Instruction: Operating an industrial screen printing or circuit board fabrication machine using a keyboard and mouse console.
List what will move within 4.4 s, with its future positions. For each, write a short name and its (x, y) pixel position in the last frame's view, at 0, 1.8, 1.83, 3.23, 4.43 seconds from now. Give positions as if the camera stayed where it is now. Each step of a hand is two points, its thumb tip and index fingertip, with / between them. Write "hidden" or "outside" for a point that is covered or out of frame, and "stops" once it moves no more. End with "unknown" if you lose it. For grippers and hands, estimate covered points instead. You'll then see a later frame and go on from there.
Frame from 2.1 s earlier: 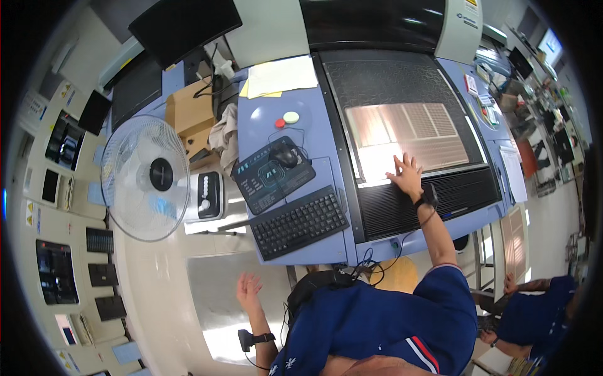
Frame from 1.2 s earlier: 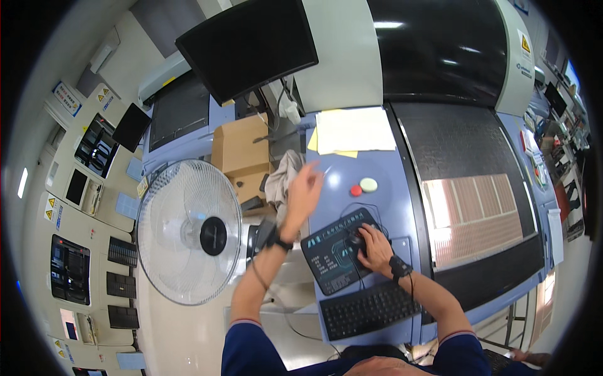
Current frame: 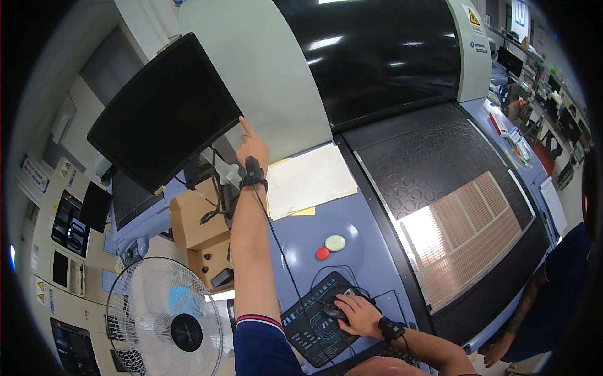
black wired computer mouse: (338, 310) (332, 289) (331, 289) (337, 287) (335, 284)
left hand: (255, 142)/(236, 117) outside outside outside/(326, 369) (343, 373)/(332, 365)
right hand: (340, 321)/(337, 302) (333, 301)/(331, 286) (334, 301)/(331, 286) (336, 303)/(328, 295) (335, 301)/(328, 292)

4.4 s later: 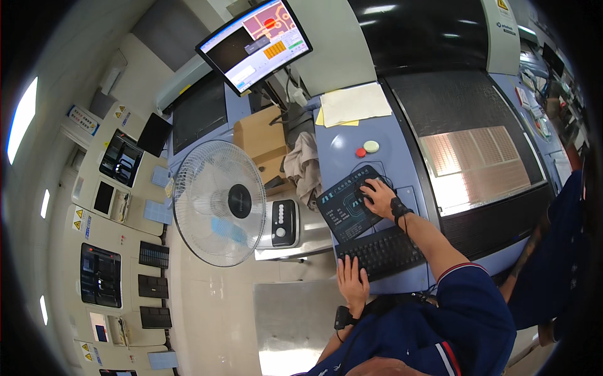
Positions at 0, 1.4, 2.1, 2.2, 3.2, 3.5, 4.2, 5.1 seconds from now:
right hand: (366, 199)/(362, 187) (364, 196)/(361, 184) (368, 199)/(365, 187) (368, 199)/(365, 188) (369, 198)/(366, 186) (373, 189)/(373, 177) (387, 261)/(386, 244) (394, 263)/(392, 245)

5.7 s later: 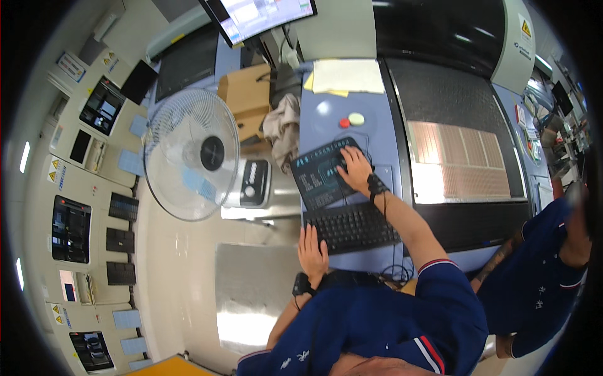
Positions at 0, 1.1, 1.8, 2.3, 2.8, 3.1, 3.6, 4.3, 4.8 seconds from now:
black wired computer mouse: (345, 160) (345, 163) (345, 164) (348, 165) (347, 172) (349, 170) stops
left hand: (323, 241)/(313, 227) (321, 247)/(318, 234) (321, 247)/(319, 236) (323, 248)/(312, 236) (329, 273)/(325, 262) (324, 258)/(314, 246) (324, 254)/(313, 244) (322, 250)/(313, 240) (320, 248)/(311, 239)
right hand: (339, 167)/(342, 149) (341, 168)/(340, 158) (342, 170)/(339, 159) (344, 171)/(341, 160) (347, 179)/(344, 168) (347, 177)/(344, 166) (346, 175)/(343, 165) (345, 173)/(342, 162) (343, 171)/(341, 161)

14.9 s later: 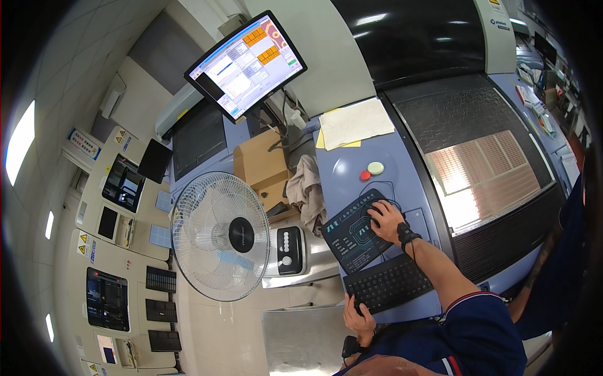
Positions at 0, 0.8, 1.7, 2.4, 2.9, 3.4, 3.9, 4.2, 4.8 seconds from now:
left hand: (362, 304)/(352, 296) (361, 304)/(352, 297) (363, 300)/(349, 294) (369, 297)/(356, 290) stops

